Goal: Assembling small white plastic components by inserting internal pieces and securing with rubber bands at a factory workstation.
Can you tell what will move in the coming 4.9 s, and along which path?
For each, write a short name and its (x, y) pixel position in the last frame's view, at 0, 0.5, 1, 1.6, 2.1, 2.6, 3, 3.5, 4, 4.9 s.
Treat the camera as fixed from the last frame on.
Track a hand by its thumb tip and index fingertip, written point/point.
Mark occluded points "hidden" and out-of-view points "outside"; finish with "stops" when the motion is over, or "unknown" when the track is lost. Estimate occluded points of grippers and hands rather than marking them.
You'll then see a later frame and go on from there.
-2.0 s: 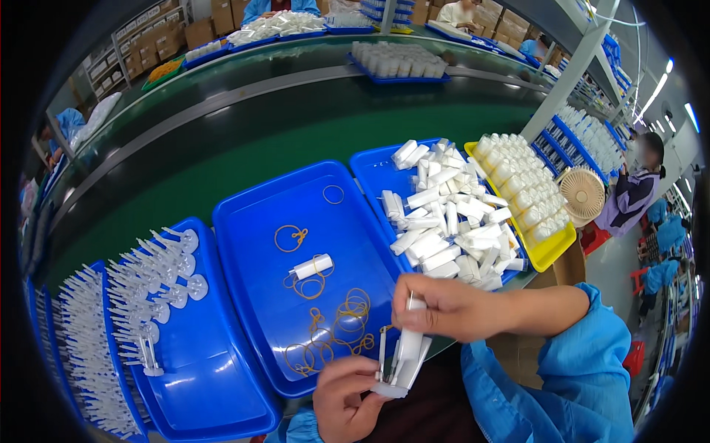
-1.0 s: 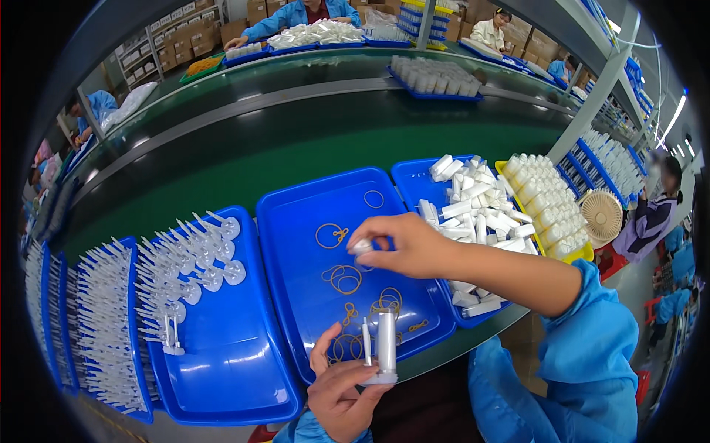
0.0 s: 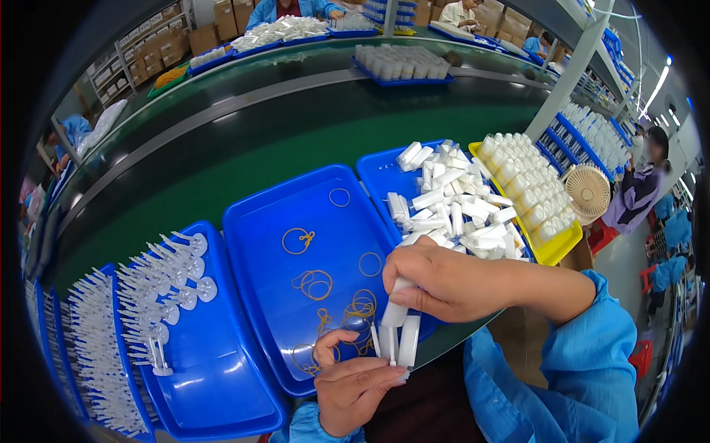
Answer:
white pronged plastic base: (394, 374) (406, 390) (387, 377) (413, 381) (408, 375) (415, 408) (367, 383) (335, 375) (328, 378) (355, 387)
white wedge insert in clear shell: (398, 303) (415, 362) (386, 343) (422, 351) hidden hidden hidden hidden hidden hidden
white wedge insert in clear shell: hidden hidden hidden (401, 306) (407, 342) (411, 387) hidden hidden hidden hidden
yellow rubber band: (316, 285) (316, 285) (316, 285) (316, 285) (316, 285) (316, 285) (316, 285) (323, 275) (340, 334) (420, 367)
left hand: (401, 379)/(399, 375) (407, 388)/(396, 380) (397, 377)/(379, 374) (413, 384)/(407, 381) (410, 382)/(402, 372) (434, 426)/(327, 342) (406, 399)/(397, 371) (374, 373)/(357, 361) (369, 380)/(349, 358) (401, 374)/(309, 327)
right hand: (397, 303)/(391, 287) (410, 362)/(405, 353) (432, 229)/(422, 212) (389, 299)/(363, 280) (401, 338)/(372, 313) (412, 397)/(377, 378) (347, 314)/(326, 295) (330, 263)/(321, 256) (369, 331)/(336, 323) (467, 350)/(428, 331)

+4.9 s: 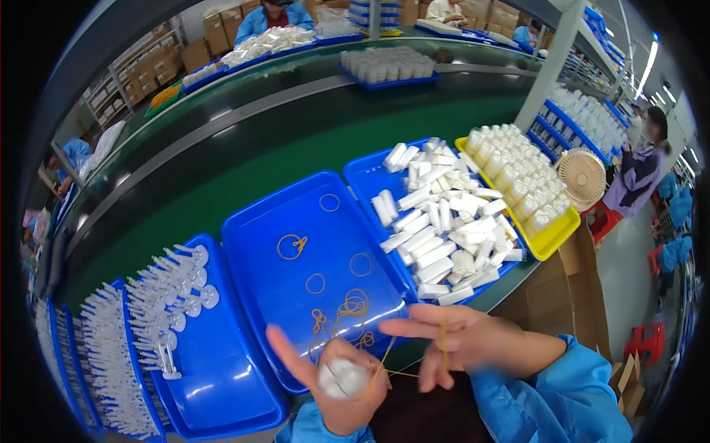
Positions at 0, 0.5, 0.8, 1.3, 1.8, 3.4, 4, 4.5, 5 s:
white pronged plastic base: (344, 381) (405, 374) (592, 187) hidden hidden hidden hidden hidden hidden
white pronged plastic base: (171, 371) hidden hidden hidden (296, 397) (419, 355) (398, 357) (410, 361) (406, 358)
white wedge insert in clear shell: hidden hidden hidden hidden hidden (449, 307) (402, 323) (422, 329) (425, 331)
white wedge insert in clear shell: hidden hidden hidden hidden hidden hidden hidden (418, 250) (411, 285)
yellow rubber band: (402, 360) (405, 375) hidden hidden hidden hidden hidden hidden hidden
left hand: (389, 369)/(297, 326) (383, 414)/(357, 374) unknown
right hand: (447, 342)/(406, 325) (429, 373)/(417, 353) (584, 188)/(596, 177) (561, 183)/(570, 176) (413, 202)/(403, 195) (445, 294)/(443, 292) (438, 195)/(421, 181) (394, 247)/(396, 238) (399, 258)/(398, 274)

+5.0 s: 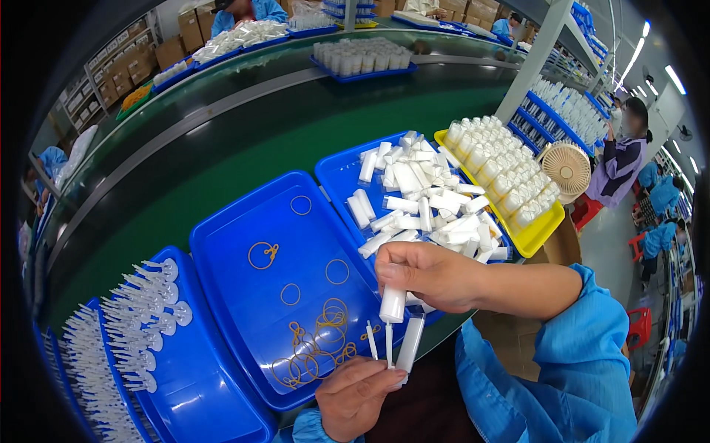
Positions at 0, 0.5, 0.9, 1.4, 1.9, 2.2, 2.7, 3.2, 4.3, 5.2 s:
white pronged plastic base: (393, 374) (398, 380) (389, 389) (358, 384) (386, 380) (390, 380) (390, 378) (380, 375) (380, 375) (389, 390)
white wedge insert in clear shell: (410, 343) (418, 354) (401, 355) (378, 355) hidden hidden hidden hidden hidden hidden
white wedge insert in clear shell: (394, 297) (408, 320) (396, 363) (365, 350) (400, 347) (407, 351) (407, 350) hidden hidden hidden
white wedge insert in clear shell: (365, 205) (365, 205) (365, 205) (367, 208) (379, 282) (384, 298) (391, 316) (387, 347) (389, 338) (404, 360)
white wedge insert in clear shell: (357, 212) (357, 212) (357, 212) (357, 212) (357, 212) (357, 212) (357, 212) (357, 212) (367, 286) (386, 332)
left hand: (390, 379)/(396, 374) (396, 386)/(404, 384) (391, 388)/(377, 378) (367, 383)/(349, 372) (389, 382)/(389, 375) (386, 382)/(393, 379) (392, 382)/(390, 379) (376, 371)/(362, 366) (388, 379)/(386, 372) (394, 394)/(397, 395)
right hand: (379, 269)/(379, 284) (403, 305)/(401, 302) (390, 362)/(377, 352) (381, 203)/(367, 203) (371, 293)/(343, 239) (379, 294)/(354, 278) (388, 298)/(390, 301) (382, 336)/(383, 332) (361, 285)/(334, 259) (373, 312)/(376, 314)

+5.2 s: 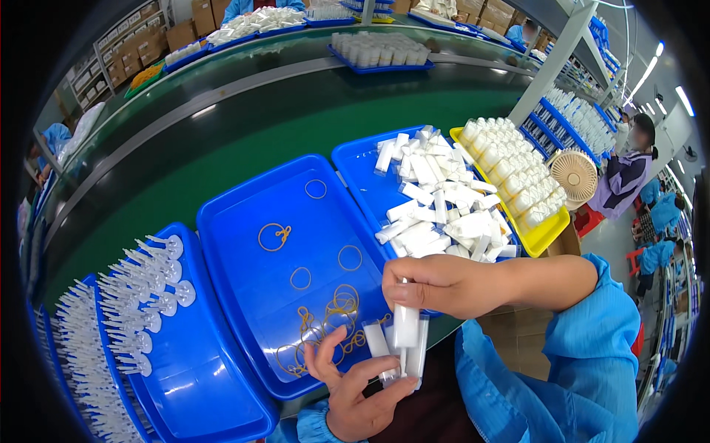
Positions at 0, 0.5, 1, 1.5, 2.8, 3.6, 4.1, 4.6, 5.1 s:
white pronged plastic base: (399, 380) (406, 421) (346, 405) (295, 382) (377, 396) (590, 205) (541, 236) stops
white pronged plastic base: hidden hidden hidden hidden hidden hidden hidden (373, 362) (402, 359)
white wedge insert in clear shell: (406, 317) (394, 403) hidden hidden hidden hidden hidden hidden hidden
yellow rubber band: hidden (340, 302) (324, 317) (327, 319) hidden hidden hidden hidden hidden
left hand: (404, 384)/(408, 384) (419, 429)/(365, 377) (381, 423)/(373, 389) (336, 370)/(311, 360) (375, 421)/(342, 371) (144, 368)/(135, 354) (158, 398)/(141, 393) (375, 372)/(360, 357) (400, 369)/(392, 351)
right hand: (393, 296)/(393, 299) (423, 420)/(417, 411) (335, 333)/(324, 321) (349, 329)/(339, 323) (392, 403)/(377, 385) (585, 198)/(595, 197) (537, 236)/(550, 226) (459, 219)/(458, 206) (448, 215)/(441, 200)

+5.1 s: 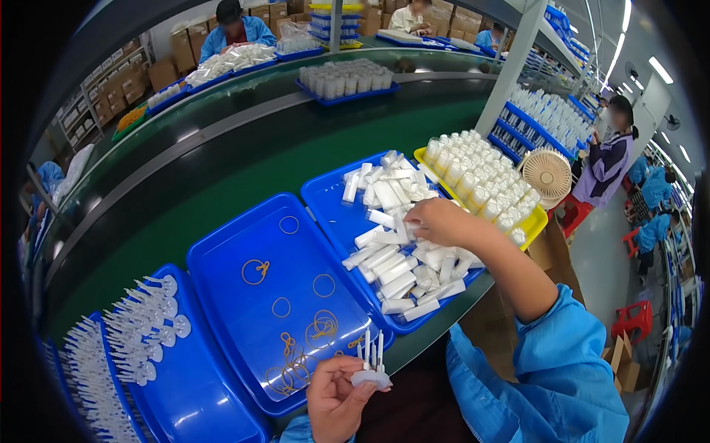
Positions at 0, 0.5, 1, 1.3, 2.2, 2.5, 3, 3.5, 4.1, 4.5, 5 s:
white pronged plastic base: (371, 374) (374, 380) (370, 385) (364, 384) (344, 383) (353, 383) (366, 384) (367, 383) (368, 400) (341, 380) (362, 388)
white wedge insert in clear shell: (412, 225) (393, 308) (394, 315) (384, 332) (350, 349) (361, 349) (384, 356) (383, 364) hidden hidden hidden
white wedge insert in clear shell: hidden (357, 257) (357, 257) (357, 257) (355, 260) (347, 281) (361, 314) (373, 327) (375, 381) (347, 348) (372, 358)
white wedge insert in clear shell: hidden hidden hidden hidden hidden hidden (359, 239) (359, 239) (359, 239) (356, 234) (347, 294)
left hand: (370, 383)/(360, 367) (375, 383)/(372, 375) (361, 392)/(364, 378) (365, 388)/(362, 381) (349, 385)/(326, 374) (358, 387)/(344, 375) (368, 388)/(363, 374) (368, 389)/(373, 379) (374, 401)/(352, 384) (348, 384)/(328, 368) (369, 389)/(363, 384)
right hand: (416, 235)/(407, 222) (394, 324)/(375, 318) (390, 333)/(366, 318) (394, 341)/(379, 331) (353, 278)/(346, 251) (358, 290)/(345, 274) (371, 328)/(355, 314) (387, 345)/(367, 329) (389, 404)/(366, 385) (365, 240)/(357, 229) (350, 291)/(326, 266)

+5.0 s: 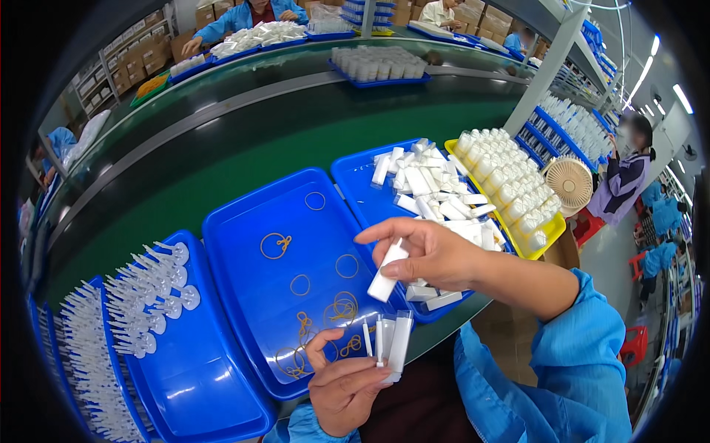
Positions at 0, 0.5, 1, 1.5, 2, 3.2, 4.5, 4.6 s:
white pronged plastic base: (384, 374) (388, 372) (395, 371) (368, 362) (375, 372) (397, 381) (329, 383) (328, 383)
white wedge insert in clear shell: (399, 343) (406, 343) (415, 346) (383, 328) hidden hidden hidden hidden
white wedge insert in clear shell: (388, 271) (398, 292) (407, 322) (368, 330) (381, 338) hidden hidden hidden
white wedge insert in clear shell: hidden hidden hidden hidden (392, 207) (399, 354) hidden hidden
left hand: (389, 376)/(386, 370) (392, 378)/(393, 372) (392, 380)/(400, 378) (374, 362)/(355, 358) (383, 373)/(373, 370) (399, 374)/(364, 360) (369, 381)/(354, 374) (368, 381)/(353, 374)
right hand: (387, 271)/(362, 242) (393, 285)/(379, 278) (405, 326)/(400, 317) (400, 219)/(400, 208) (392, 215)/(389, 204) (392, 352)/(388, 342) (301, 284)/(301, 279) (300, 283)/(300, 278)

